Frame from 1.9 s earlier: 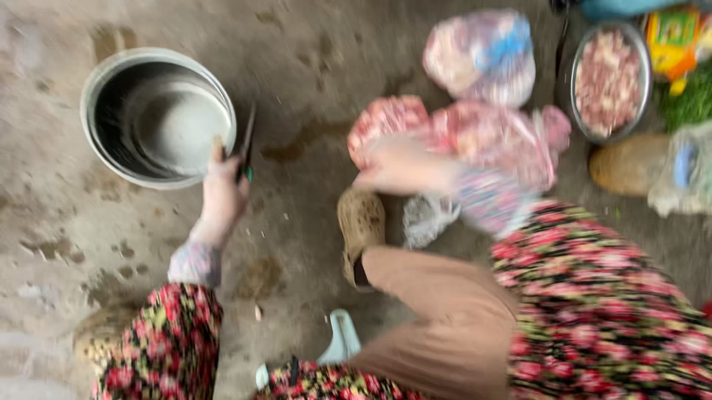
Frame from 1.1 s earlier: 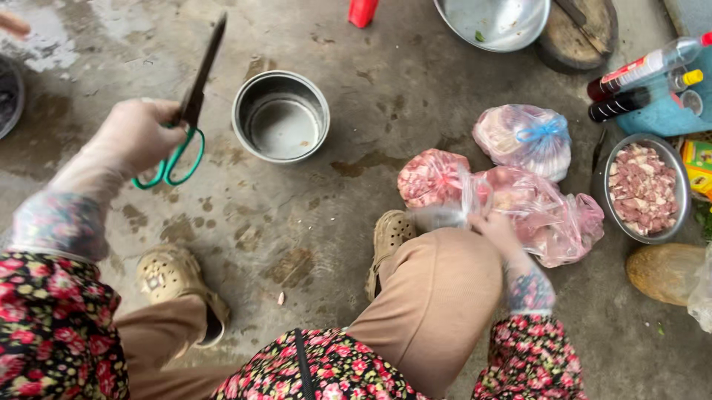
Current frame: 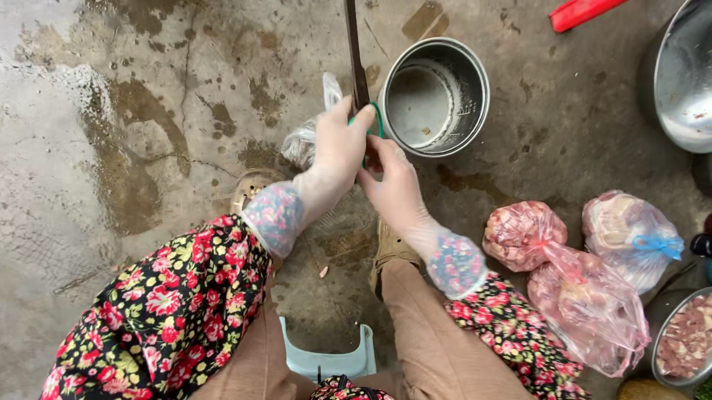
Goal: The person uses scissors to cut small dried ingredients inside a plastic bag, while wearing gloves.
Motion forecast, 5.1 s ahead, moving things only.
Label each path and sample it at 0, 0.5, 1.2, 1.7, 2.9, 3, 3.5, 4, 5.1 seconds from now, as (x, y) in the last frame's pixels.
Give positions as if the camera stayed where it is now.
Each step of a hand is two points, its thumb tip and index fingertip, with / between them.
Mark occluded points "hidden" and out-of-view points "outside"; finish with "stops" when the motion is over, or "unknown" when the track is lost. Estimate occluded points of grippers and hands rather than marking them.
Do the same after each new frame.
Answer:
green-handled scissors: (362, 94) (329, 136) (305, 144) (331, 136) (316, 137) (330, 149) (335, 138) (327, 145) (320, 127)
clear plastic bag of small shrimp: (308, 138) (308, 138) (278, 126) (282, 140) (249, 122) (264, 133) (241, 124) stops
left hand: (365, 114)/(357, 105) (310, 140)/(310, 143) (300, 170)/(299, 166) (276, 165)/(287, 149) (240, 120)/(259, 123) (237, 126)/(252, 112) (291, 148)/(291, 146) (293, 136)/(293, 137) (235, 52)/(237, 47)
right hand: (357, 168)/(364, 134) (327, 163)/(337, 152) (316, 171)/(323, 149) (343, 158)/(345, 144) (310, 160)/(306, 143) (330, 170)/(337, 157) (337, 165)/(343, 143) (328, 174)/(336, 156) (320, 153)/(324, 147)

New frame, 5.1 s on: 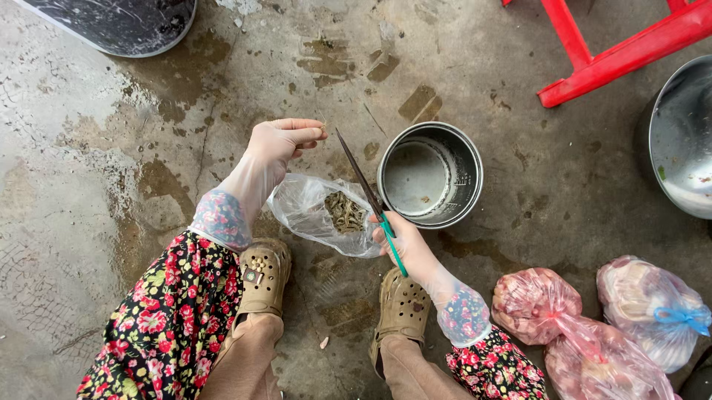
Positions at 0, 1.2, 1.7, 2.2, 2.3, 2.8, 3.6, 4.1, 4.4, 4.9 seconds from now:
green-handled scissors: (375, 206) (366, 211) (366, 211) (366, 212) (363, 212) (363, 208) (380, 226) (381, 226) (381, 222) (365, 223)
small brown shrimp: (324, 131) (325, 151) (322, 153) (325, 148) (324, 146) (329, 151) hidden hidden hidden hidden
left hand: (318, 132)/(320, 127) (324, 156)/(321, 154) (322, 155)/(320, 156) (319, 144)/(320, 143) (319, 145)/(321, 143) (323, 149)/(323, 146) (343, 212)/(344, 214) (331, 195)/(332, 192) (329, 193)/(335, 192) (322, 197)/(318, 196)
right hand: (374, 231)/(371, 221) (362, 232)/(365, 234) (363, 231)/(368, 238) (363, 232)/(366, 225) (361, 232)/(364, 228) (359, 224)/(360, 236) (381, 240)/(371, 249) (383, 240)/(371, 251) (382, 239)/(372, 248) (358, 243)/(361, 244)

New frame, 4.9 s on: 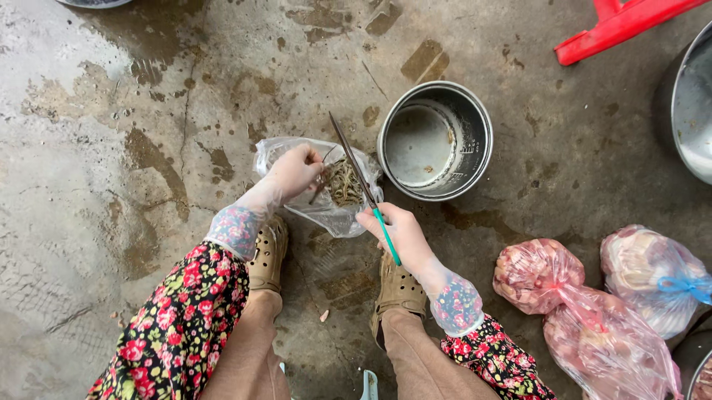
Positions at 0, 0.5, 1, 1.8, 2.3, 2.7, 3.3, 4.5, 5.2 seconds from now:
green-handled scissors: (368, 196) (377, 157) (356, 152) (375, 122) (378, 128) (355, 178) (349, 173) (357, 173) (362, 174)
small brown shrimp: (320, 180) (330, 169) (343, 184) (351, 173) (314, 129) (295, 100) (297, 106) (302, 116) (305, 115)
left hand: (321, 167)/(316, 165) (328, 154)/(328, 156) (344, 175)/(342, 176) (334, 174)/(345, 173) (311, 131)/(316, 125) (291, 100)/(287, 92) (291, 108)/(286, 97) (296, 116)/(292, 97) (297, 125)/(294, 91)
right hand: (360, 218)/(363, 218) (361, 189)/(369, 177) (345, 184)/(353, 177) (362, 160)/(363, 142) (366, 163)/(370, 151) (354, 198)/(358, 185) (346, 195)/(355, 192) (355, 194)/(361, 191) (362, 196)/(371, 205)

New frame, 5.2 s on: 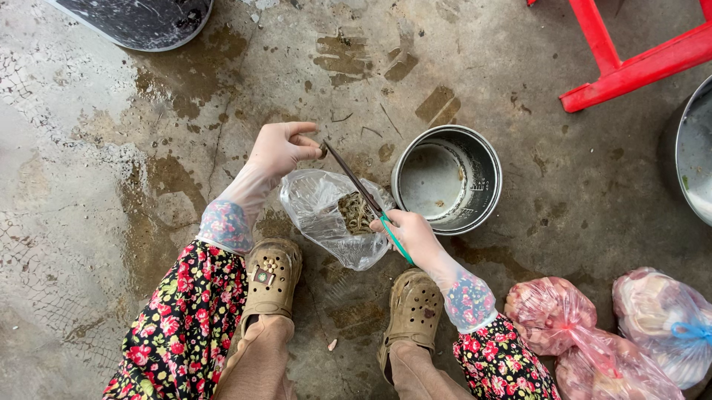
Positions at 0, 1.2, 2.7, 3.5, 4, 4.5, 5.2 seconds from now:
green-handled scissors: (373, 204) (373, 210) (389, 212) (389, 216) (391, 214) (362, 176) (403, 158)
small brown shrimp: (323, 150) (323, 139) hidden (463, 172) stops
small brown shrimp: hidden hidden hidden hidden (349, 208) (357, 203) (373, 204)
left hand: (315, 159)/(314, 129) (319, 139)/(312, 126) (362, 156)/(358, 128) (329, 197)/(329, 202) (343, 210)/(345, 208) (359, 217)/(354, 206) (366, 200)/(376, 208)
right hand: (373, 225)/(380, 234) (370, 221)/(371, 239) (389, 224)/(392, 229) (385, 229)/(391, 250) (384, 232)/(390, 247) (365, 209)/(371, 191) (381, 193)/(380, 178)

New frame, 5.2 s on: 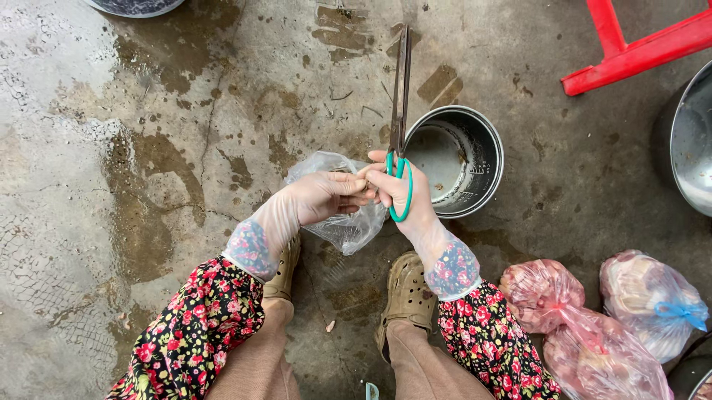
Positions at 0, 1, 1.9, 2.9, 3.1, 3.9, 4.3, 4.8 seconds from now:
green-handled scissors: (398, 133) (370, 187) (370, 186) (373, 187) (371, 183) (384, 178) (379, 203) (370, 212)
small brown shrimp: (365, 183) (318, 126) (315, 125) (314, 142) (314, 120) (335, 125) (368, 163) hidden
left hand: (358, 179)/(368, 187) (315, 127)/(311, 111) (311, 128)/(311, 114) (314, 146)/(316, 123) (306, 118)/(308, 111) (327, 123)/(329, 119) (368, 158)/(369, 152) (296, 181)/(294, 184)
right hand: (374, 172)/(373, 155) (367, 212)/(375, 200) (373, 208)/(376, 201) (374, 210)/(374, 209) (373, 208)/(376, 199) (381, 203)/(396, 195) (372, 211)/(376, 214) (362, 220)/(365, 243)

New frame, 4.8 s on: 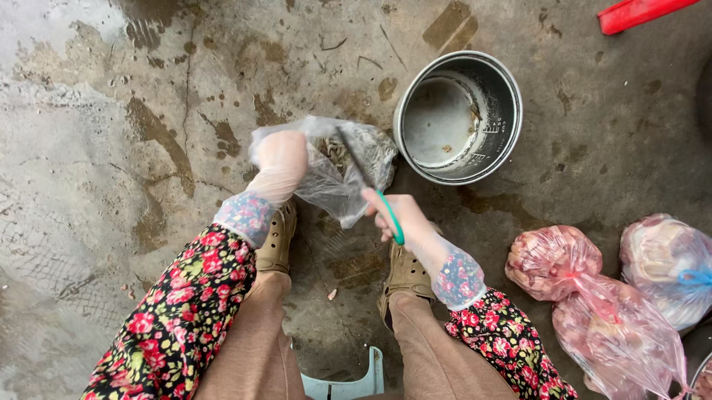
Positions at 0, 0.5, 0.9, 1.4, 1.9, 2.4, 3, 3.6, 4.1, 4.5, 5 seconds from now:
green-handled scissors: (372, 187) (382, 182) (382, 179) (376, 177) (378, 172) (383, 180) (372, 194) (385, 190) (379, 190) (384, 186) (390, 183)
small brown shrimp: hidden hidden (333, 138) (328, 102) (333, 109) (441, 113) hidden hidden hidden hidden hidden
small brown shrimp: hidden hidden hidden hidden hidden hidden hidden (327, 143) (333, 131) (336, 128) hidden
left hand: (293, 153)/(291, 155) (331, 145)/(332, 147) (330, 142)/(330, 134) (322, 107)/(318, 92) (329, 110)/(323, 97) (406, 129)/(407, 95) (298, 148)/(293, 149) (322, 144)/(323, 141) (328, 135)/(327, 134) (332, 132)/(328, 129) (336, 151)/(336, 147)
right hand: (363, 195)/(366, 220) (378, 190)/(380, 212) (380, 197)/(378, 204) (379, 196)/(372, 197) (377, 194)/(373, 201) (380, 187)/(375, 208) (368, 208)/(377, 233) (385, 204)/(389, 224) (374, 211)/(382, 205) (381, 207)/(384, 206) (389, 197)/(388, 214)

